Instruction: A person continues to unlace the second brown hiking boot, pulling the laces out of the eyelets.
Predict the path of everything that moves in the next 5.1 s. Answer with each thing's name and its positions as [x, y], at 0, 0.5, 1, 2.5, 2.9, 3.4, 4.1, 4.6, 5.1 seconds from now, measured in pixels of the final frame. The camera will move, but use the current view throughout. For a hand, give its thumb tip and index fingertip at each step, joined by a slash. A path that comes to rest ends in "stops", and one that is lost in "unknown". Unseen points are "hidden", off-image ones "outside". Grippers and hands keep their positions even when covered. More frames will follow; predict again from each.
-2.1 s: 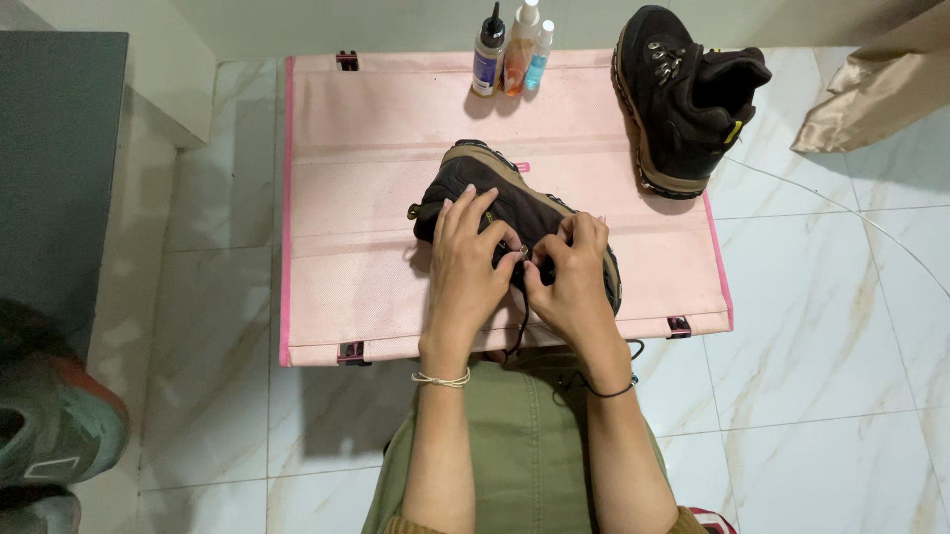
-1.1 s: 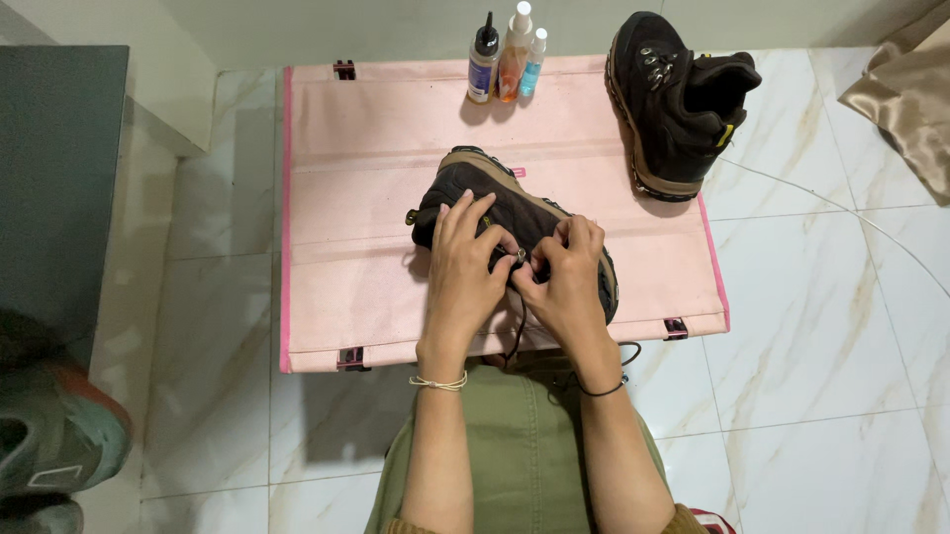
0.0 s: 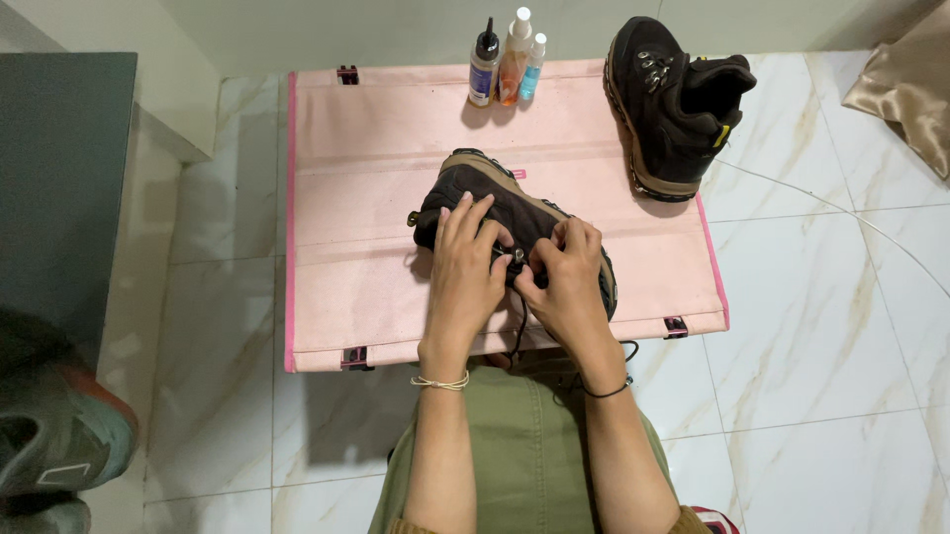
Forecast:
left hand: [510, 261]/[505, 249] [511, 264]/[503, 257] [512, 266]/[511, 258] [507, 267]/[498, 258] [517, 275]/[504, 268] stops

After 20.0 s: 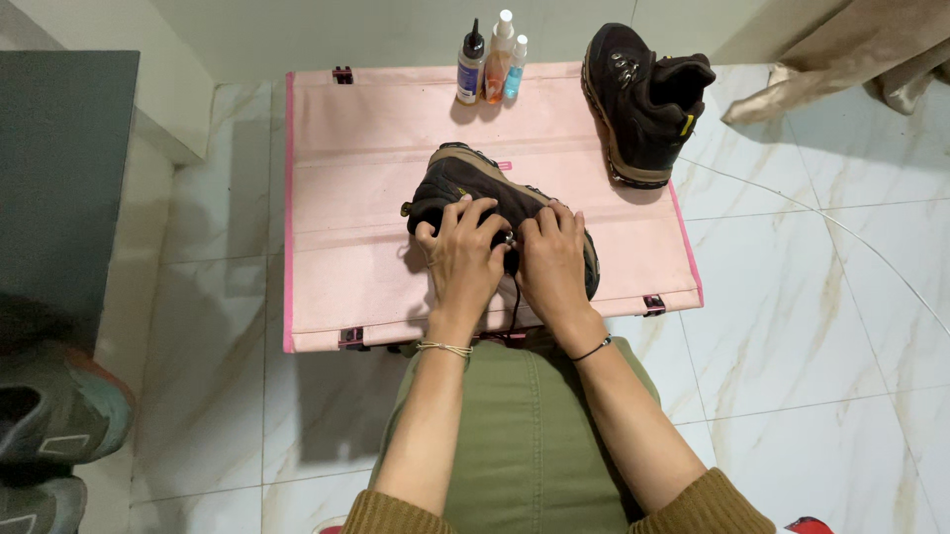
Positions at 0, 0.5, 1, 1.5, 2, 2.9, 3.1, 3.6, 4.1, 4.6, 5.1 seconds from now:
left hand: [503, 249]/[507, 233] [507, 238]/[507, 233] [496, 223]/[502, 214] [507, 240]/[511, 221] [508, 229]/[507, 226] [511, 236]/[509, 225] [511, 237]/[510, 219] [496, 245]/[498, 226] [494, 231]/[487, 226] [505, 235]/[492, 224] [539, 220]/[535, 211]
right hand: [516, 247]/[527, 240] [528, 237]/[531, 229] [517, 233]/[523, 229] [518, 238]/[528, 239] [517, 248]/[514, 242] [516, 254]/[534, 249] [516, 246]/[531, 246] [511, 252]/[520, 248] [505, 246]/[515, 244] [516, 250]/[525, 250] [543, 235]/[551, 230]

